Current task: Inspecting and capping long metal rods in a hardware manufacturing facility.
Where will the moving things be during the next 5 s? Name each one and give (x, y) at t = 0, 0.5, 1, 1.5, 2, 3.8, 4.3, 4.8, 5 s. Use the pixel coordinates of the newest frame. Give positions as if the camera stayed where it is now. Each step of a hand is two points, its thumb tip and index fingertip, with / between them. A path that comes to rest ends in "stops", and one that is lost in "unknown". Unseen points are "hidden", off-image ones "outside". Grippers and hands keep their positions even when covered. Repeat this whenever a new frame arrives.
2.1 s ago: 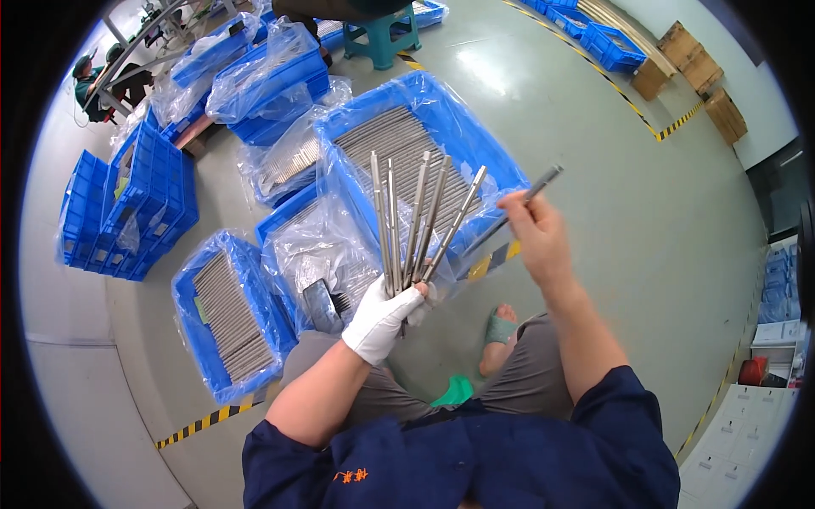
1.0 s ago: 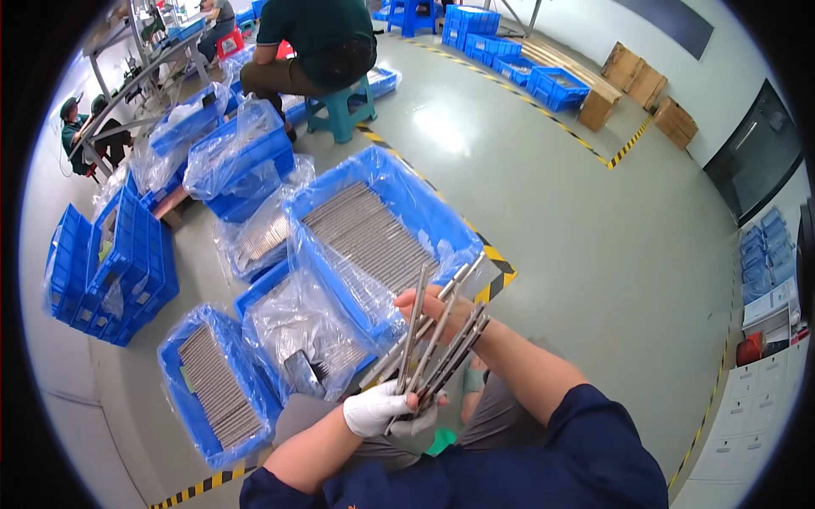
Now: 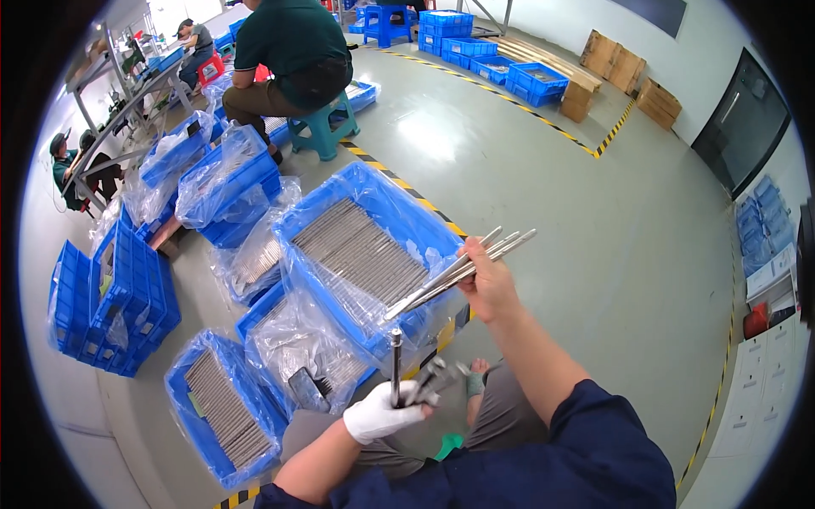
bundle of long steel rods: (427, 369) (382, 355) (379, 365) (363, 360) (434, 405) (430, 424) (430, 426) (432, 421) (431, 420)
left hand: (427, 408)/(435, 398) (374, 346)/(395, 355) (384, 353)/(393, 358) (378, 349)/(380, 349) (461, 425)/(458, 424) (454, 457)/(455, 456) (455, 460)/(456, 459) (445, 447)/(456, 447) (443, 446)/(455, 445)
right hand: (472, 239)/(466, 249) (384, 387)/(385, 385) (386, 406)/(385, 398) (433, 384)/(424, 367) (382, 324)/(379, 353) (406, 410)/(407, 410) (406, 417)/(410, 420) (408, 405)/(413, 411) (409, 404)/(413, 409)

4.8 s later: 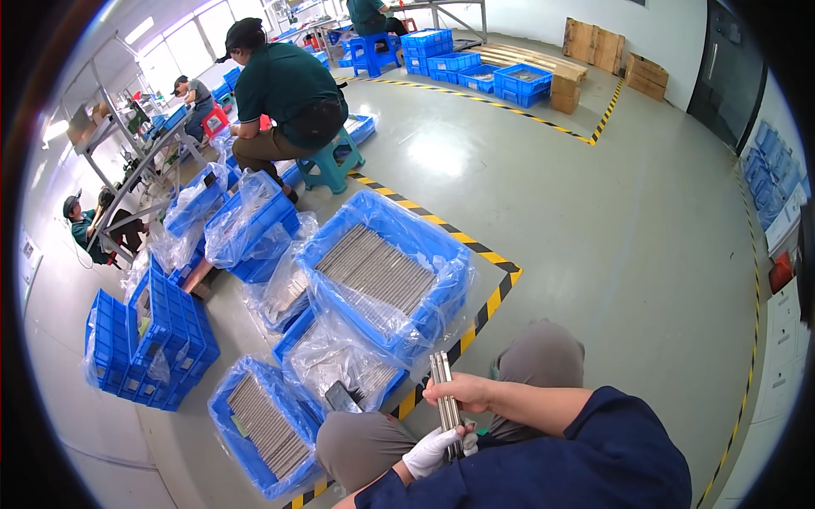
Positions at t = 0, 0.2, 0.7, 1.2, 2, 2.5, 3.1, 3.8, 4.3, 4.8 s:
bundle of long steel rods: (447, 405) (447, 404) (452, 396) (439, 366) (385, 315) (386, 317) (385, 324) (382, 324) stops
small round metal ring cap: hidden hidden hidden hidden hidden hidden (438, 256) (428, 264) (429, 268) (419, 276)
left hand: (460, 427)/(473, 428) (459, 427)/(472, 427) (429, 411)/(463, 410) (407, 389)/(423, 391) (402, 342)/(407, 337) (402, 342)/(404, 338) (397, 353)/(398, 343) stops
right hand: (425, 392)/(430, 398) (425, 391)/(431, 397) (431, 370)/(440, 378) (418, 360)/(425, 364) (424, 305)/(411, 292) (421, 325)/(403, 324) (437, 258)/(423, 248) (427, 265)/(413, 258) (426, 273)/(416, 260) (420, 281)/(408, 262)

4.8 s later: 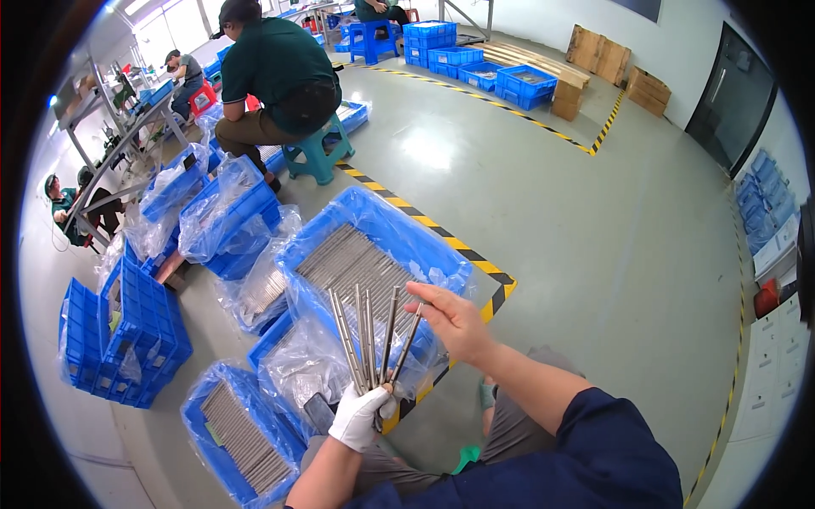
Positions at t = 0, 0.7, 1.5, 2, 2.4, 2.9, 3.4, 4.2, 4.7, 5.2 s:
small round metal ring cap: (424, 303) (437, 313) (438, 316) (438, 316) (410, 304) (406, 305) (441, 319) (443, 307) (441, 317) (438, 319)
left hand: (389, 387)/(390, 374) (386, 390)/(389, 387) (388, 392)/(389, 387) (390, 393)/(389, 386) (374, 387)/(379, 386) (373, 388)/(376, 389) (387, 391)/(389, 395) (393, 392)/(392, 395) (385, 388)/(387, 382) (381, 384)/(385, 387)
right hand: (425, 309)/(411, 285) (445, 327)/(424, 305) (446, 329)/(427, 308) (445, 332)/(426, 309) (407, 135)/(416, 92) (417, 312)/(395, 284) (449, 333)/(425, 310) (447, 328)/(427, 301) (444, 333)/(426, 310) (444, 334)/(427, 312)

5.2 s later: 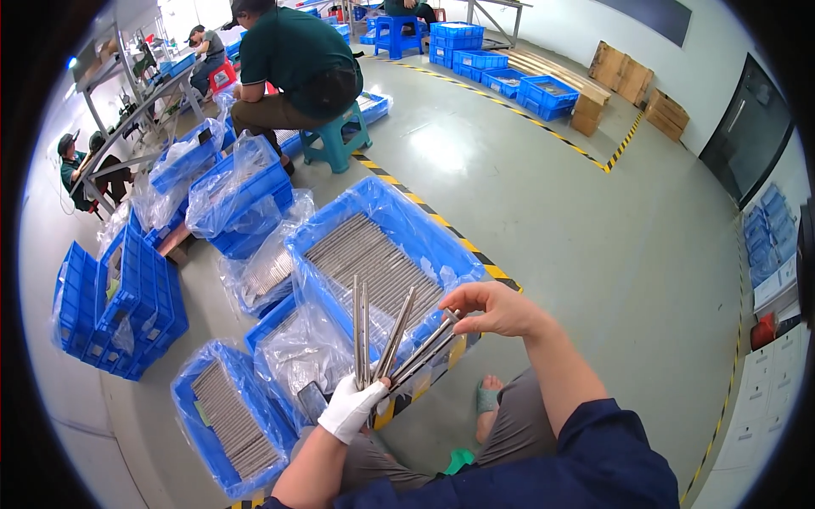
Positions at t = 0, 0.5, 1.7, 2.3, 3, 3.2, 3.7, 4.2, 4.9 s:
bundle of long steel rods: (387, 344) (383, 343) (378, 347) (388, 345) (390, 345) (391, 345) (406, 357) (417, 364) (420, 361)
small round metal ring cap: (452, 317) (451, 314) (444, 314) (451, 315) (452, 315) (453, 311) (459, 302) (458, 324) (467, 321)
left hand: (387, 378)/(389, 382) (388, 380)/(385, 360) (376, 372)/(378, 367) (390, 382)/(388, 359) (392, 382)/(389, 360) (391, 383)/(389, 365) (400, 394)/(403, 386) (404, 399)/(409, 385) (405, 398)/(410, 388)
right hand: (456, 333)/(441, 309) (455, 330)/(441, 308) (446, 333)/(436, 307) (455, 330)/(442, 310) (455, 329)/(440, 308) (456, 329)/(441, 307) (465, 312)/(451, 293) (460, 341)/(447, 320) (470, 339)/(455, 313)

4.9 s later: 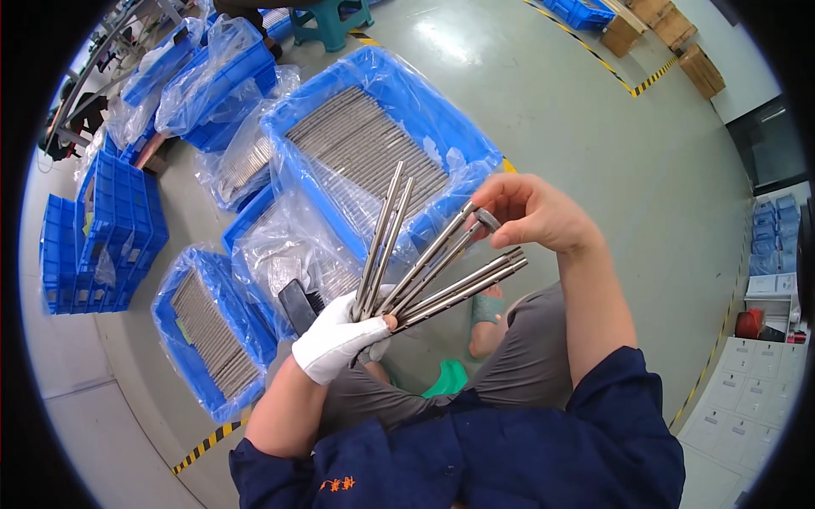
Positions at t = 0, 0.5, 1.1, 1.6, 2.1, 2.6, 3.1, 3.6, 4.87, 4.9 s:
bundle of long steel rods: (420, 267) (424, 271) (432, 279) (455, 306) (452, 309) (458, 313) (456, 318) (457, 315) (431, 235) (430, 237)
small round metal ring cap: (488, 220) (482, 226) (494, 215) (475, 213) (472, 242) (493, 219) (483, 242) (489, 233) hidden hidden
left hand: (398, 318)/(405, 301) (403, 324)/(401, 317) (406, 327)/(412, 320) (415, 344)/(429, 342) (416, 347)/(426, 348) (425, 350)/(433, 351) (427, 353)/(434, 352) (426, 355)/(433, 350) (364, 252)/(414, 258) (367, 258)/(418, 268)
right hand: (490, 245)/(472, 207) (484, 253)/(471, 218) (493, 245)/(473, 202) (485, 234)/(465, 199) (479, 263)/(458, 226) (497, 247)/(475, 208) (489, 273)/(464, 232) (494, 250)/(476, 214) (384, 267)/(390, 263) (385, 272)/(390, 268)

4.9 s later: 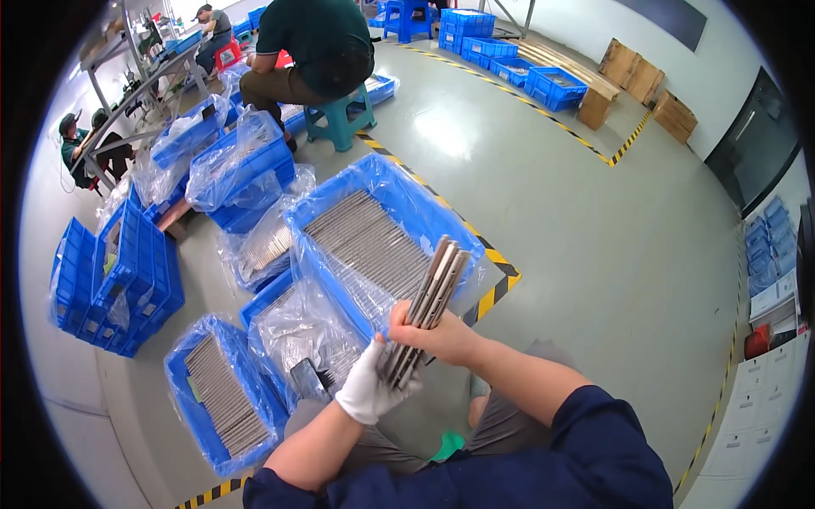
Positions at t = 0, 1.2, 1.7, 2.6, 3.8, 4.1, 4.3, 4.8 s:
bundle of long steel rods: (423, 313) (386, 321) (387, 321) (392, 334) (411, 342) (412, 346) (410, 346) (418, 356)
small round metal ring cap: hidden (445, 272) (445, 275) (466, 314) (459, 297) (458, 304) (460, 304) (458, 298)
left hand: (375, 331)/(415, 339) (390, 360)/(387, 362) (394, 362)/(394, 361) (385, 378)/(383, 380) (398, 382)/(395, 381) (400, 383)/(396, 383) (398, 379)/(398, 381) (402, 385)/(405, 390)
right hand: (389, 338)/(393, 336) (449, 272)/(430, 256) (445, 281)/(436, 260) (475, 331)/(451, 304) (464, 312)/(447, 291) (463, 318)/(448, 297) (466, 314)/(450, 294) (462, 310)/(444, 289)

